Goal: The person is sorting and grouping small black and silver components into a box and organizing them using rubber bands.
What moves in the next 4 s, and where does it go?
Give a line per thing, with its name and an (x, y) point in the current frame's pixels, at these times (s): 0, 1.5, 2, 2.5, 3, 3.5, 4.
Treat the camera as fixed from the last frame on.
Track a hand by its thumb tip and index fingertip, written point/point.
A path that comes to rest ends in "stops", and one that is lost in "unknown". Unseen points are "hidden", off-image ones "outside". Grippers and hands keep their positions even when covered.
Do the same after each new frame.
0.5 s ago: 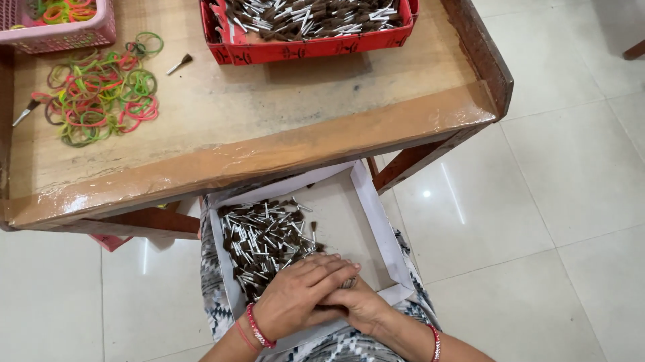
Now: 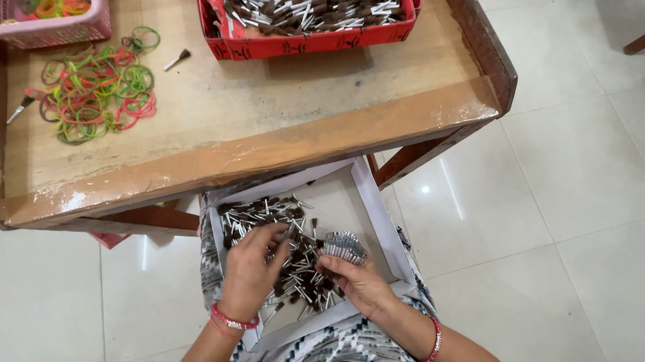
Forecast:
left hand: (286, 245)/(285, 230) (308, 254)/(311, 233) (290, 219)/(291, 205) (317, 290)/(330, 268) (318, 245)/(314, 223) (326, 276)/(332, 258) (344, 284)/(347, 221)

